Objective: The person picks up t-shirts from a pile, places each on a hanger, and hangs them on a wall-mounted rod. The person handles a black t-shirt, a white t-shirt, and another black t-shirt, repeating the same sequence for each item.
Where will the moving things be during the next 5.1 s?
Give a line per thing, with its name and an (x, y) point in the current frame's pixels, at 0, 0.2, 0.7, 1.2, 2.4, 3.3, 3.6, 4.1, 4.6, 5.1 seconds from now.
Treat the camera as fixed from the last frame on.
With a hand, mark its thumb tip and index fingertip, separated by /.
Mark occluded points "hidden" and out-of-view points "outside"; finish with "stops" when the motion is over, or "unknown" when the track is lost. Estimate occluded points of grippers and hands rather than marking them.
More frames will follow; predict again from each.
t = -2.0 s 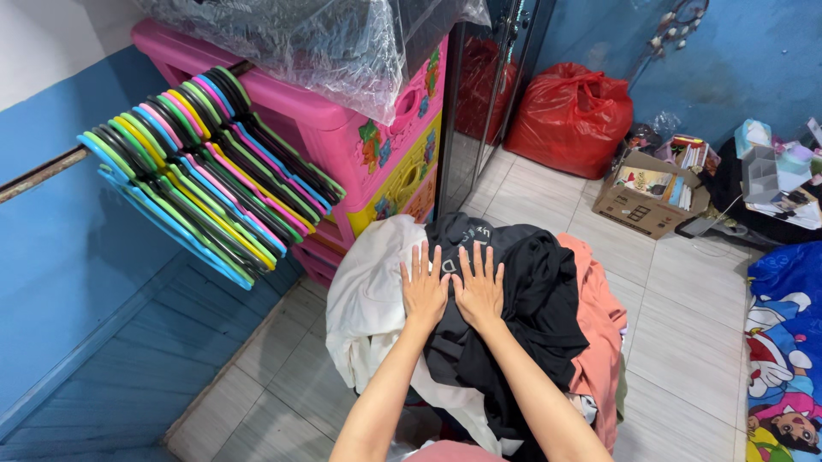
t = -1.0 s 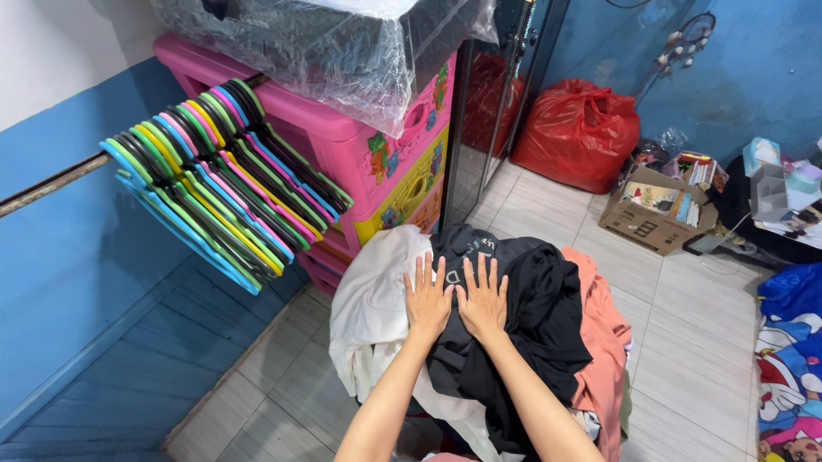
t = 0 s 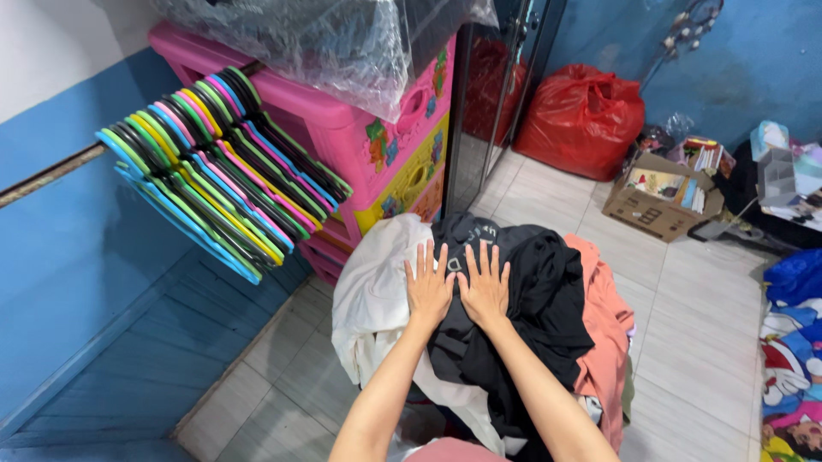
dark grey Nevada t-shirt: (469, 280) (469, 280) (469, 280) (469, 280) (448, 273) (450, 276) (452, 274) (475, 224) (465, 262) (477, 259)
black t-shirt: (546, 314) (546, 314) (546, 314) (545, 347) (541, 343) (531, 363) stops
left hand: (454, 275)/(443, 245) (459, 270)/(445, 239) (493, 255)/(486, 230) (506, 276)/(501, 257) (400, 211)/(397, 205) (463, 247)/(437, 219) (445, 232)/(438, 227) (410, 194)/(412, 203) (383, 266)/(377, 265) (443, 236)/(444, 225)
right hand: (459, 276)/(468, 247) (470, 273)/(485, 246) (542, 282)/(558, 261) (544, 299)/(552, 296) (562, 250)/(575, 237) (443, 335)/(469, 301) (457, 315)/(464, 293) (535, 203)/(536, 184) (540, 248)/(550, 224) (545, 254)/(565, 249)

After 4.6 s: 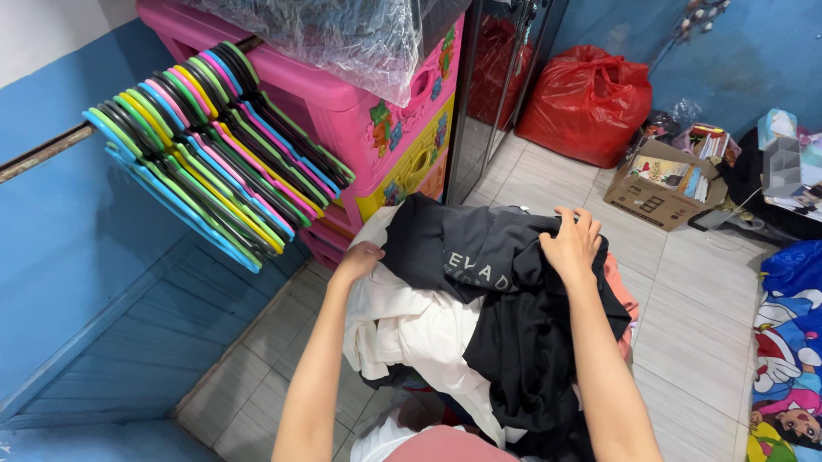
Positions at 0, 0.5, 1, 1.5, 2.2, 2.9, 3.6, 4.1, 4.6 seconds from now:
dark grey Nevada t-shirt: (469, 250) (482, 248) (486, 259) (504, 265) (469, 258) (465, 261) (490, 264) (497, 269) (524, 282)
left hand: (384, 251)/(378, 250) (447, 223)/(449, 212) (483, 228)/(497, 200) (479, 226)/(490, 220) (420, 299)/(434, 294) (412, 247)/(412, 238) (401, 298)/(415, 270) (423, 264)/(422, 257) (437, 256)/(435, 236)
right hand: (546, 238)/(558, 213) (551, 244)/(571, 239) (567, 284)/(564, 258) (581, 288)/(587, 279) (552, 257)/(549, 257) (531, 238)/(532, 238) (569, 305)/(555, 283) (572, 296)/(570, 276) (653, 261)/(650, 257)

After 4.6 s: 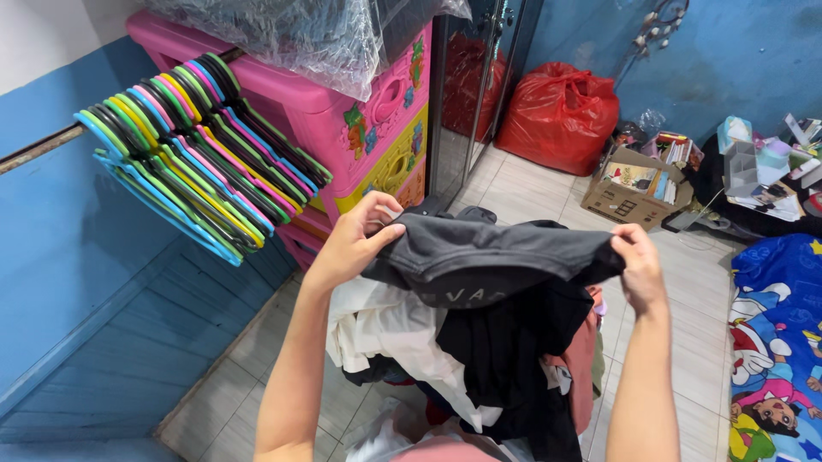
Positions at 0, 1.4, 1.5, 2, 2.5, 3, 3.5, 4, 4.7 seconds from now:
dark grey Nevada t-shirt: (488, 259) (394, 314) (411, 334) (446, 336) (438, 307) (431, 307) (403, 297) stops
left hand: (403, 234)/(401, 216) (264, 338)/(263, 336) (263, 393)/(269, 383) (345, 283)/(346, 284) (344, 237)/(342, 235) (352, 238)/(347, 229) (240, 198)/(235, 190) (162, 186)/(139, 179) (155, 187)/(151, 178)
right hand: (609, 240)/(606, 237) (510, 291)/(514, 283) (560, 334)/(560, 326) (532, 271)/(529, 269) (520, 232)/(518, 235) (506, 228)/(516, 229) (352, 206)/(355, 201) (204, 247)/(193, 230) (217, 250)/(192, 230)

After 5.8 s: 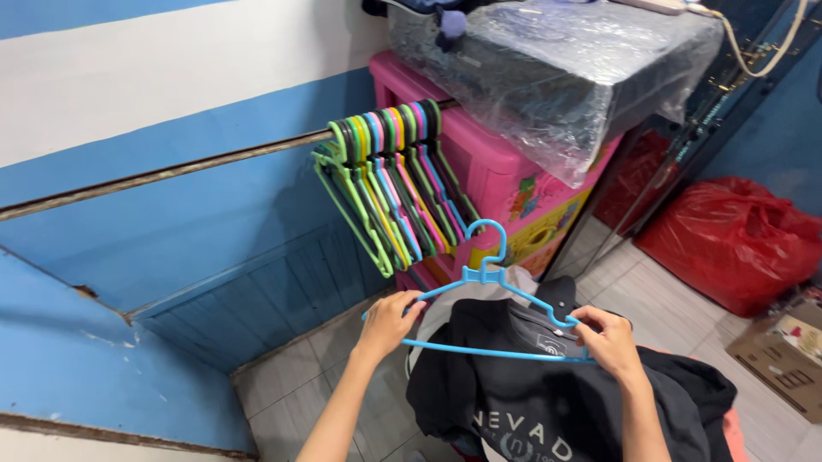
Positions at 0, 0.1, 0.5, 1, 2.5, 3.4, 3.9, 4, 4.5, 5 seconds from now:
dark grey Nevada t-shirt: (533, 391) (533, 391) (533, 391) (530, 401) (542, 408) (548, 402) (557, 403) (562, 408) (557, 408) (548, 409)
blue plastic hanger: (482, 302) (495, 305) (521, 306) (506, 311) (528, 307) (559, 305) (559, 302) (561, 304) (576, 309) (576, 313)
left hand: (422, 304)/(421, 296) (437, 308)/(436, 301) (470, 303)/(467, 296) (461, 302)/(456, 296) (478, 300)/(475, 292) (511, 305)/(508, 298) (505, 300)/(504, 293) (506, 301)/(506, 295) (520, 305)/(517, 297) (551, 352)/(555, 335)
right hand: (575, 326)/(569, 320) (590, 333)/(583, 328) (635, 344)/(636, 340) (618, 372)/(623, 360) (615, 366)/(612, 330) (626, 358)/(621, 344) (709, 403)/(698, 404) (721, 406)/(725, 410) (625, 343)/(633, 326) (606, 323)/(609, 315)

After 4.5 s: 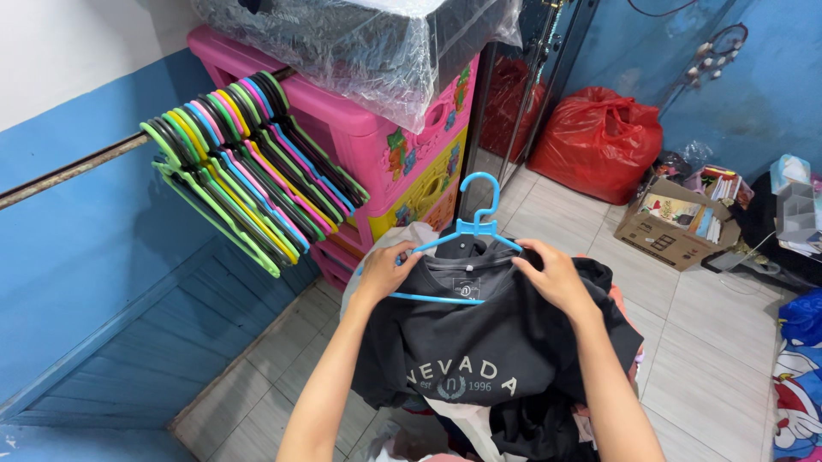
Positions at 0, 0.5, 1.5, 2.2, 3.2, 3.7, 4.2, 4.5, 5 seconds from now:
dark grey Nevada t-shirt: (469, 340) (463, 343) (461, 344) (465, 343) (449, 333) (452, 335) (462, 343) (459, 332) (456, 333)
blue plastic hanger: (470, 244) (474, 247) (472, 250) (484, 245) (478, 255) (482, 259) (479, 245) (493, 241) (496, 248)
left hand: (420, 256)/(416, 249) (458, 290)/(457, 274) (493, 311)/(498, 300) (405, 285)/(395, 290) (350, 276)/(351, 259) (348, 275)/(354, 255) (414, 294)/(424, 266) (347, 293)/(341, 280) (316, 277)/(324, 280)
right hand: (516, 261)/(519, 244) (499, 248)/(501, 240) (494, 246)/(494, 241) (509, 250)/(503, 236) (508, 265)/(498, 252) (508, 266)/(497, 252) (495, 250)/(487, 249) (511, 245)/(504, 249) (514, 251)/(508, 252)

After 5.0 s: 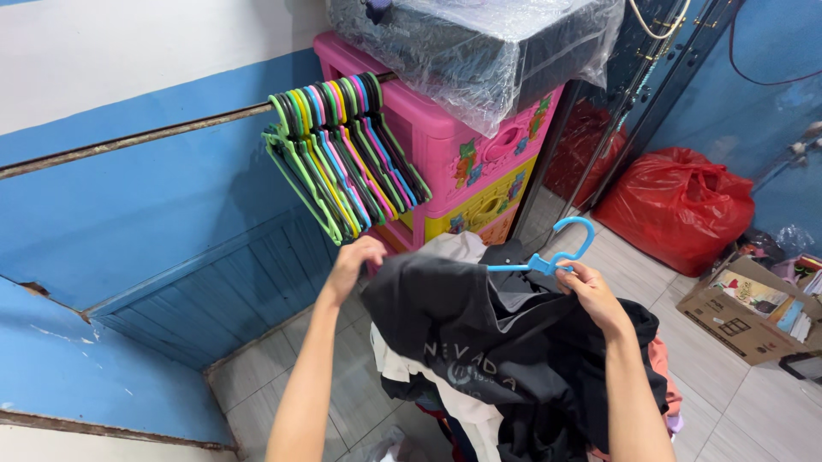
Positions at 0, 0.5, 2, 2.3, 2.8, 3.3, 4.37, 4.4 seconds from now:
dark grey Nevada t-shirt: (485, 331) (485, 340) (499, 336) (501, 342) (502, 316) (438, 275) (175, 302) (173, 304)
blue plastic hanger: (542, 267) (539, 270) (511, 244) (516, 245) (554, 212) (460, 156) (185, 180) (183, 182)
left hand: (372, 251)/(377, 257) (442, 267)/(438, 270) (453, 260)/(447, 256) (457, 259)/(453, 253) (417, 305)/(404, 282) (401, 281)/(397, 268) (82, 362)/(63, 356) (69, 365)/(47, 363)
right hand: (559, 273)/(553, 273) (556, 275)/(549, 276) (616, 295)/(621, 284) (603, 305)/(603, 294) (615, 295)/(612, 288) (528, 239)/(526, 235) (278, 225)/(277, 220) (276, 225)/(275, 220)

